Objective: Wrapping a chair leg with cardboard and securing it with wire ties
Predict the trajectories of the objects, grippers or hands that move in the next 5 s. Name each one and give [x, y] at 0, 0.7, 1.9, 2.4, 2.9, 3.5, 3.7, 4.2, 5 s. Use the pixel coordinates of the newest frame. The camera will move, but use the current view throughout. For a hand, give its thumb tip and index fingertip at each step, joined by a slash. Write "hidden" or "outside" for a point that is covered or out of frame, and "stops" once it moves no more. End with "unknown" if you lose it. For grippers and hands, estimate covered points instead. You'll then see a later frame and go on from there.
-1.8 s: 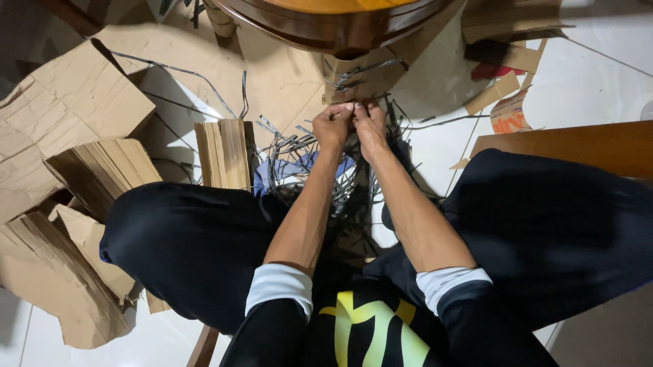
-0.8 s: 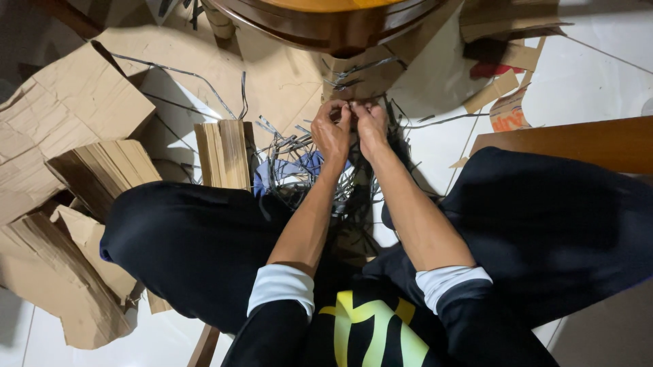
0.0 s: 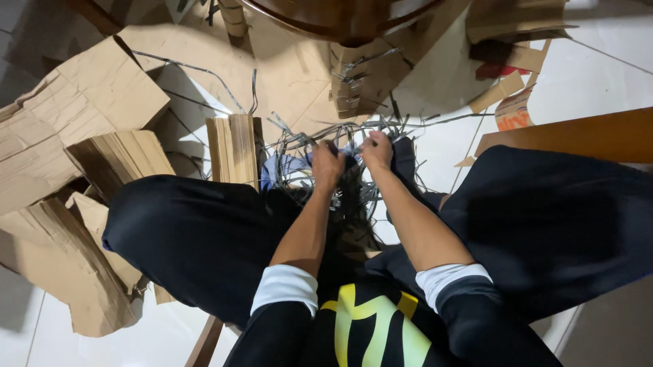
tangled pile of grey ties: [345, 168] [342, 181] [342, 183] [341, 181] [355, 165] stops
left hand: [342, 149]/[332, 143] [337, 172]/[338, 169] [333, 166]/[333, 168] [322, 143]/[312, 132] [351, 116]/[309, 74] [350, 106]/[338, 92] [347, 104]/[336, 94] [348, 107]/[335, 96] [348, 110]/[335, 91]
right hand: [366, 138]/[368, 132] [359, 153]/[357, 149] [348, 159]/[350, 155] [359, 147]/[361, 147] [393, 136]/[394, 142] [399, 132]/[401, 138] stops

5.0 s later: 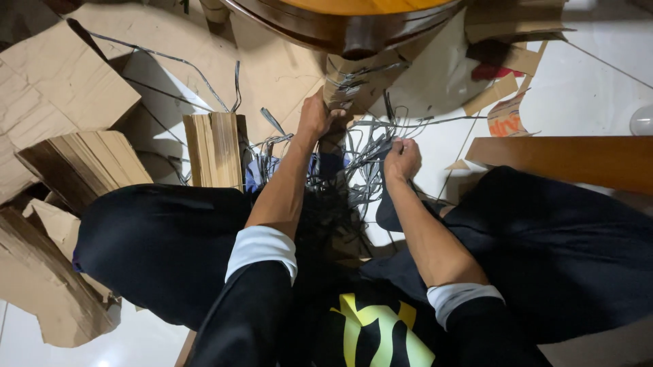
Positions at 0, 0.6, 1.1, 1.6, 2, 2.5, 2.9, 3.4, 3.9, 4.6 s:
tangled pile of grey ties: [351, 168] [343, 181] [345, 179] [342, 179] [340, 178] [349, 183] [319, 186] [324, 184] [323, 191] [324, 181]
left hand: [344, 113]/[331, 92] [364, 162]/[359, 158] [351, 146]/[354, 153] [327, 147]/[330, 152] [331, 181]/[324, 185] [348, 175]/[342, 150] [359, 206]/[358, 192] [360, 209]/[356, 201] [362, 177]/[357, 158] [356, 199]/[350, 193]
right hand: [400, 139]/[401, 144] [395, 132]/[396, 136] [405, 134]/[402, 136] [415, 141]/[412, 140] [395, 144]/[400, 131] [412, 145]/[419, 141] [353, 153]/[353, 152] [433, 131]/[428, 127] [444, 120]/[433, 120] [431, 124]/[428, 124]

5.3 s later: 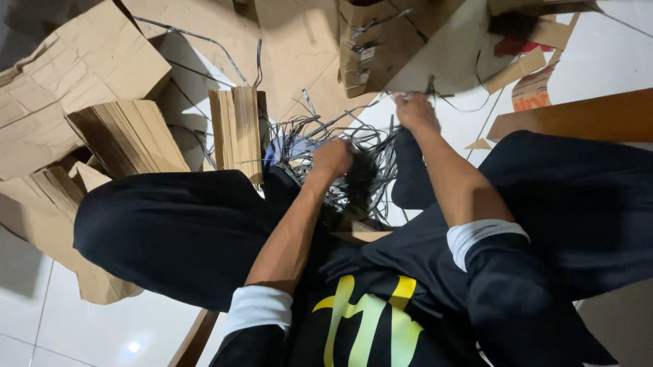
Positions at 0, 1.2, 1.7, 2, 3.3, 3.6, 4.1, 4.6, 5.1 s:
grey tie strip: hidden [368, 128] [361, 122] [370, 107] [377, 86] [372, 96] [348, 84] [341, 97] [344, 108]
left hand: [348, 156]/[345, 157] [360, 134]/[356, 138] [339, 112]/[335, 122] [349, 100]/[328, 68] [350, 74]/[331, 56] [353, 82]/[341, 72] [332, 81]/[332, 85] [337, 98]/[335, 105] [345, 118]/[342, 124]
right hand: [397, 93]/[409, 103] [396, 103]/[383, 101] [387, 105]/[378, 102] [380, 106]/[375, 98] [385, 98]/[390, 102] [381, 106]/[383, 104] [366, 93]/[365, 96] [344, 104]/[344, 104] [350, 105]/[350, 104]

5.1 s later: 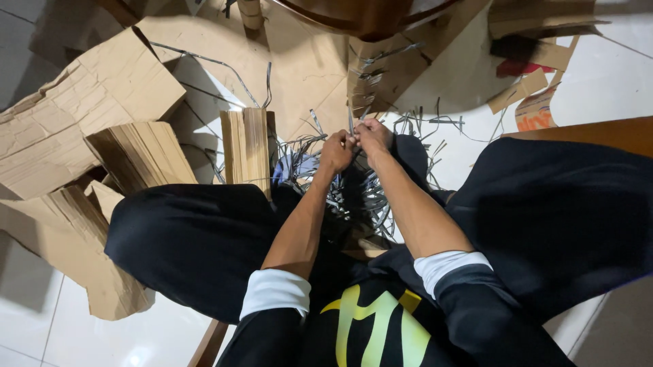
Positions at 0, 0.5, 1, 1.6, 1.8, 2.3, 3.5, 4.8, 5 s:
grey tie strip: [352, 127] [357, 124] [359, 129] [360, 125] [359, 127] [356, 125] [360, 114] [359, 120] [354, 119]
left hand: [352, 137]/[350, 143] [362, 145]/[360, 145] [359, 131]/[358, 139] [358, 127]/[352, 127] [359, 130]/[357, 130] [350, 128]/[349, 132] [361, 114]/[361, 117] [350, 122]/[349, 127] [345, 124]/[353, 126]

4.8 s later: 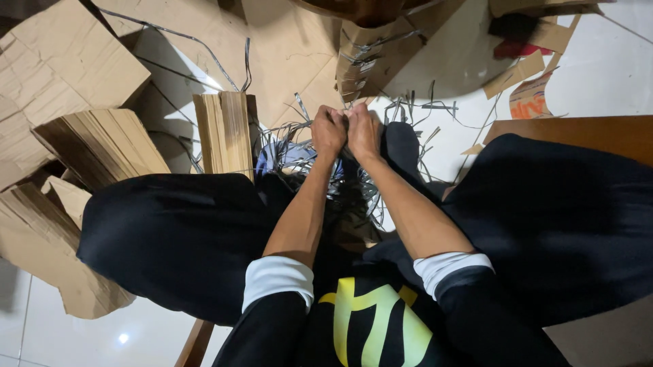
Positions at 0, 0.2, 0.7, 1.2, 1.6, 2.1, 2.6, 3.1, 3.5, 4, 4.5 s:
grey tie strip: [345, 108] [339, 107] [339, 96] [349, 93] [351, 93] [348, 99] [345, 98] [344, 93] stops
left hand: [336, 111]/[335, 116] [329, 111]/[338, 113] [317, 95]/[319, 98] [339, 94]/[332, 94] [331, 96]/[334, 97] [345, 98]/[342, 100] [346, 99]/[343, 97] [350, 98]/[346, 97] [345, 99]/[346, 98] [345, 99]/[346, 97] [338, 98]/[341, 96]
right hand: [352, 112]/[352, 112] [347, 110]/[340, 113] [366, 96]/[359, 96] [363, 92]/[357, 96] [362, 92]/[357, 97] [347, 107]/[342, 110] [347, 103]/[348, 100] [347, 94]/[352, 91] [346, 96]/[347, 92] [346, 97]/[345, 94] [343, 100]/[344, 97]

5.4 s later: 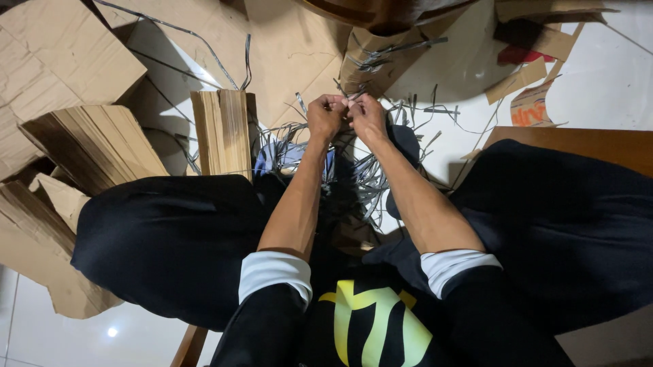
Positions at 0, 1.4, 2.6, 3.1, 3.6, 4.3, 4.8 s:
left hand: [347, 102]/[344, 100] [342, 104]/[343, 101] [340, 107]/[339, 101] [340, 103]/[340, 103] [335, 100]/[334, 104] [333, 110]/[332, 106] [337, 126]/[333, 119]
right hand: [350, 102]/[348, 102] [350, 104]/[349, 104] [350, 101]/[349, 107] [347, 103]/[348, 106] [353, 102]/[351, 100] [366, 117]/[365, 121] [358, 129]/[356, 127]

